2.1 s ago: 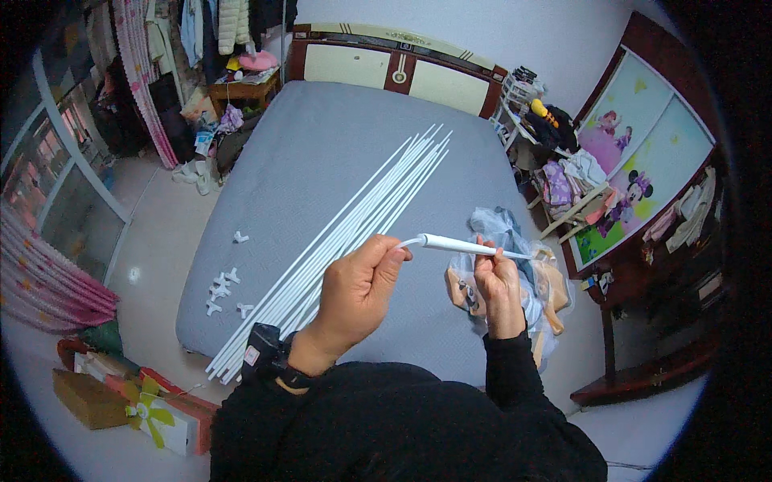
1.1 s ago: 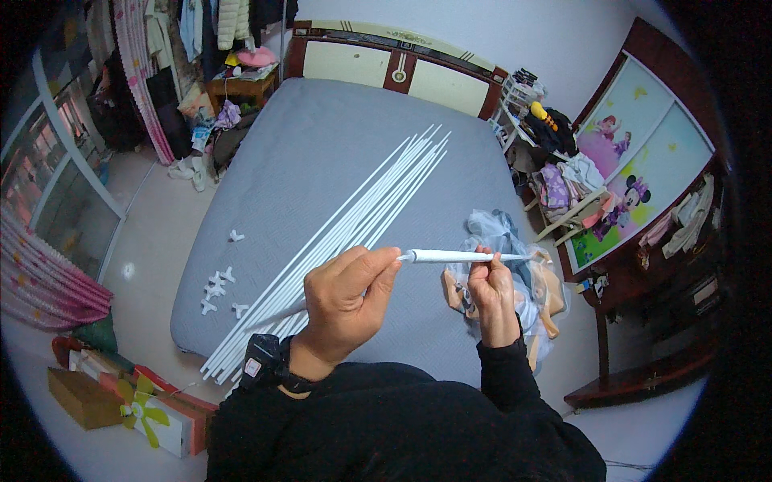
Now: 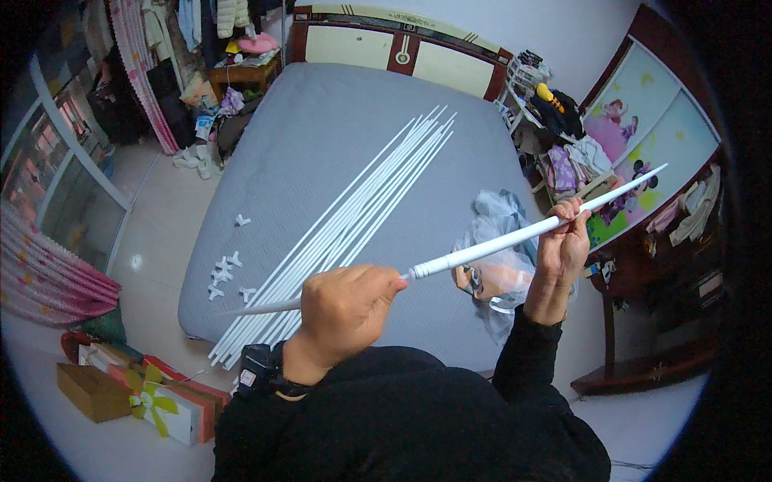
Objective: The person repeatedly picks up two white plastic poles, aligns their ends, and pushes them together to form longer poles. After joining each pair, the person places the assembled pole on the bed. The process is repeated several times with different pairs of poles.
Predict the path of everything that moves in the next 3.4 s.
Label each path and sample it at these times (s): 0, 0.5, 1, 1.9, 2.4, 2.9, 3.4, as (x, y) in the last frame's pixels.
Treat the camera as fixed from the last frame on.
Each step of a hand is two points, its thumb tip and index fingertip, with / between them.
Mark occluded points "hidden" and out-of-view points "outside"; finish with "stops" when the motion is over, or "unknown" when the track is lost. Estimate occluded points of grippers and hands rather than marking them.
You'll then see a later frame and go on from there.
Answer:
white plastic pole: (548, 224) (557, 236) (571, 245) (569, 245) (558, 243) (545, 244) (532, 245)
white plastic pole: (302, 302) (307, 310) (305, 328) (307, 305) (308, 309) (305, 315) (297, 324)
left hand: (403, 284)/(391, 281) (404, 307)/(393, 292) (406, 325)/(398, 321) (400, 310)/(390, 297) (409, 318)/(404, 301) (403, 313)/(396, 298) (390, 307)/(383, 296)
right hand: (590, 210)/(580, 206) (602, 214)/(594, 212) (625, 211)/(617, 213) (631, 209)/(622, 216) (614, 207)/(603, 210) (602, 213)/(590, 214) (593, 222)/(577, 218)

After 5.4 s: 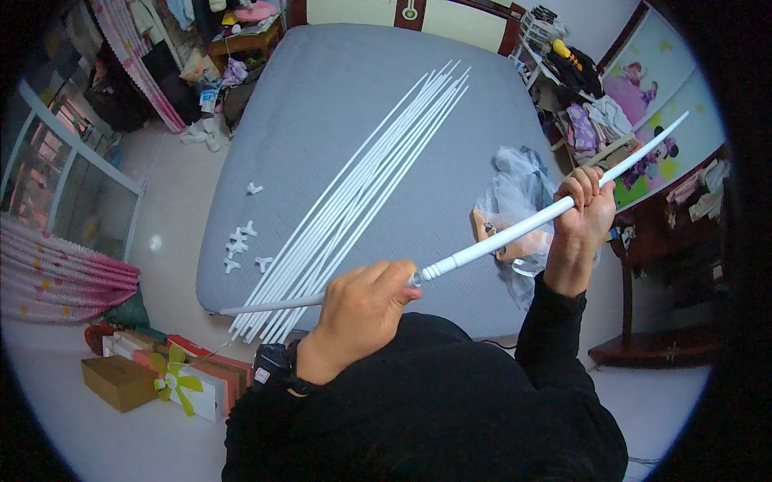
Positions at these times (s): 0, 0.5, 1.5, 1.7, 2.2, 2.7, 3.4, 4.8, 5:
white plastic pole: (560, 207) (555, 208) (585, 219) (581, 223) (573, 228) (560, 217) (616, 214) (592, 211) (590, 211)
white plastic pole: (314, 300) (309, 305) (349, 252) (354, 243) (372, 232) (397, 245) (326, 246) (324, 257) (321, 260)
left hand: (417, 289)/(407, 273) (407, 287)/(399, 274) (398, 293)/(395, 280) (394, 287)/(390, 277) (389, 280)/(393, 270) (396, 284)/(400, 270) (344, 248)/(337, 238) (321, 263)/(317, 256) (321, 265)/(317, 259)
right hand: (614, 179)/(600, 175) (617, 183)/(600, 176) (653, 183)/(642, 182) (657, 184)/(645, 183) (657, 190)/(645, 187) (636, 185)/(622, 179) (629, 212)/(630, 217) (632, 208)/(616, 196) (627, 207)/(610, 196)

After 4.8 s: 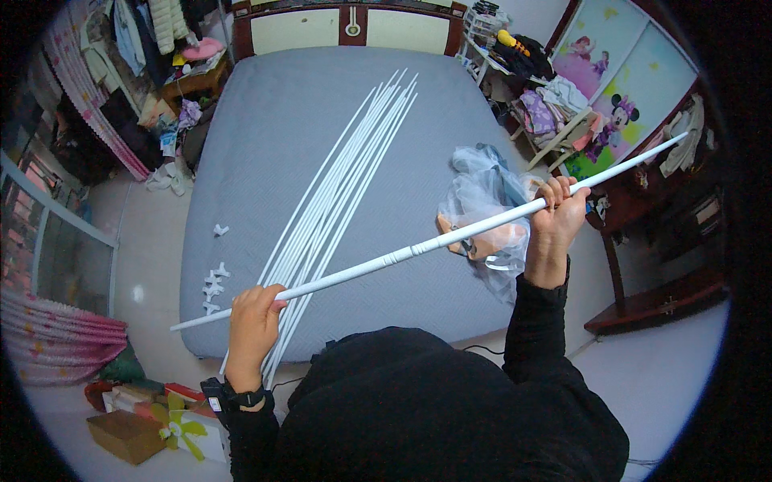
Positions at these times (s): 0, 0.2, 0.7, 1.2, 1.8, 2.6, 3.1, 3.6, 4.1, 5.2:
white plastic pole: (550, 200) (548, 200) (563, 152) (534, 157) (511, 182) (531, 163) (562, 140) (551, 136) (454, 189) hidden
white plastic pole: (287, 294) (285, 297) (301, 285) (289, 299) (277, 331) (287, 329) (378, 325) (361, 322) (292, 377) hidden
left hand: (285, 300)/(281, 294) (285, 301)/(281, 296) (253, 317)/(248, 315) (244, 329)/(244, 325) (266, 346)/(262, 336) (271, 341)/(269, 339) (316, 373)/(314, 381) (310, 358)/(306, 370) (297, 359)/(299, 379) (288, 297)/(284, 295)
right hand: (592, 188)/(572, 180) (587, 188)/(567, 182) (512, 169)/(498, 177) (482, 186)/(475, 178) (476, 198)/(471, 198) (494, 190)/(488, 178) (526, 190)/(520, 179) (512, 188)/(503, 175) (426, 241)/(424, 234) (368, 315)/(370, 318)

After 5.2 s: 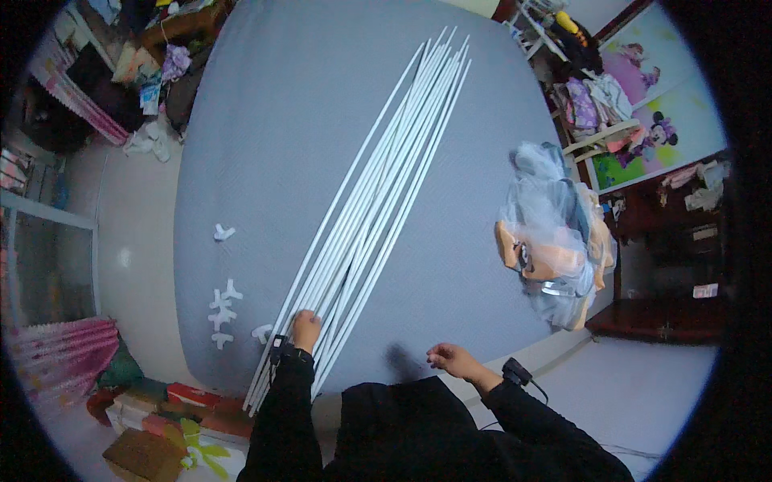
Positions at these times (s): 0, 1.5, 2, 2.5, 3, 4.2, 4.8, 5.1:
bundle of white poles: (361, 211) (394, 250) (382, 244) (375, 218) (376, 217) (400, 207) stops
left hand: (318, 317)/(313, 313) (384, 307)/(371, 284) (380, 290)/(361, 263) (354, 306)/(331, 277) (350, 304)/(329, 276) (357, 392)/(349, 379) (438, 414)/(424, 399) (492, 402)/(481, 393)
right hand: (430, 356)/(428, 354) (403, 258)/(384, 266) (386, 242)/(378, 245) (364, 231)/(363, 235) (379, 273)/(380, 270) (470, 394)/(469, 396) (498, 398)/(493, 398) (543, 385)/(539, 384)

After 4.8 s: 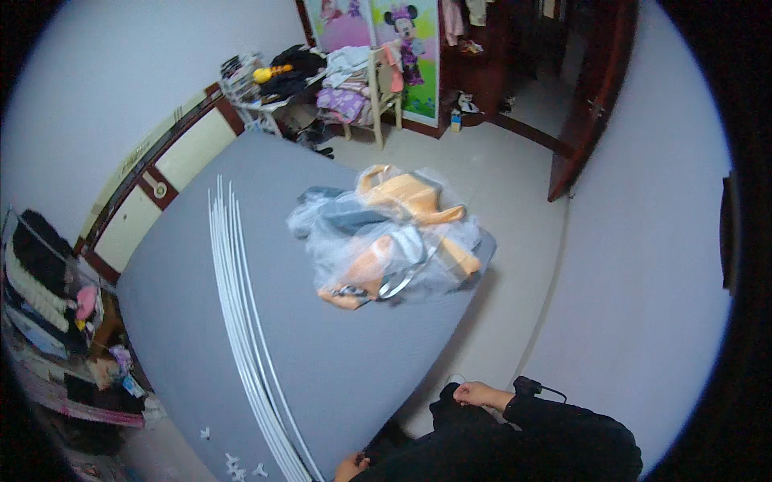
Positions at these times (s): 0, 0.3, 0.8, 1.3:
left hand: (373, 456)/(364, 450) (414, 420)/(405, 417) (420, 349)/(413, 345) (482, 268)/(477, 268)
right hand: (453, 396)/(455, 397) (500, 339)/(499, 340) (522, 299)/(519, 300) (560, 225)/(556, 228)

